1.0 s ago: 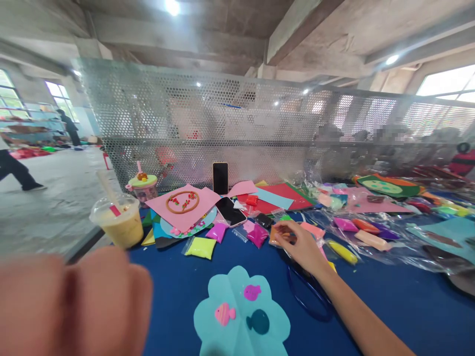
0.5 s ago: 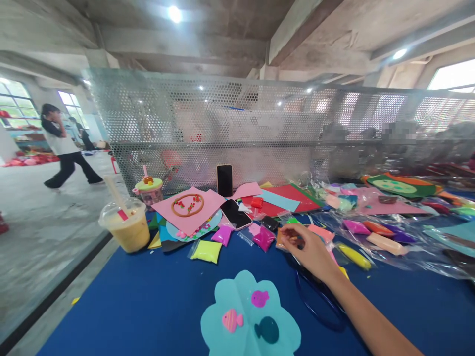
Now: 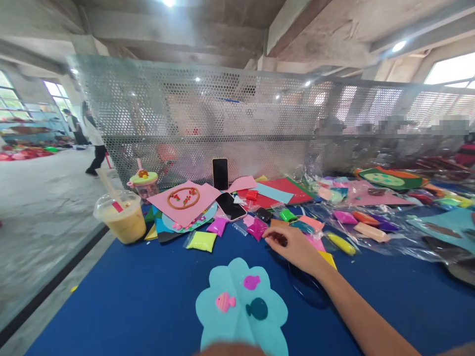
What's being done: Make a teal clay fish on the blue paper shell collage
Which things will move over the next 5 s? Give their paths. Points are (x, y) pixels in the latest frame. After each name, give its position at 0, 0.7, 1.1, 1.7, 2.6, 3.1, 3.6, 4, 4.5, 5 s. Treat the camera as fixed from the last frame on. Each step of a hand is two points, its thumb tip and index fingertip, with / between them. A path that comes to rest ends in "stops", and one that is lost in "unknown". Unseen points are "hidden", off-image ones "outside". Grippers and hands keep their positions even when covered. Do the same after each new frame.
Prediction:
light blue paper shell with clay fish: (241, 312) (242, 316) (242, 319) (250, 300) stops
bag of magenta clay: (257, 229) (257, 229) (257, 229) (257, 228) (261, 231) (262, 228) (266, 224) (263, 223) (260, 221) (259, 227)
left hand: (260, 342)/(275, 338) (223, 274)/(225, 269) (225, 275)/(228, 267) (235, 233)/(248, 233) (266, 238)/(261, 226) (267, 229)/(264, 225) (273, 235)/(267, 230) (271, 229)/(265, 228) (267, 224)/(262, 226) (262, 221)/(259, 213)
right hand: (269, 240)/(264, 241) (259, 269)/(252, 270) (263, 272)/(252, 268) (271, 242)/(261, 238) (272, 224)/(269, 224) (275, 222)/(273, 224) (279, 219)/(277, 222) (278, 221)/(273, 219) (276, 223)/(273, 220) (272, 230)/(269, 227)

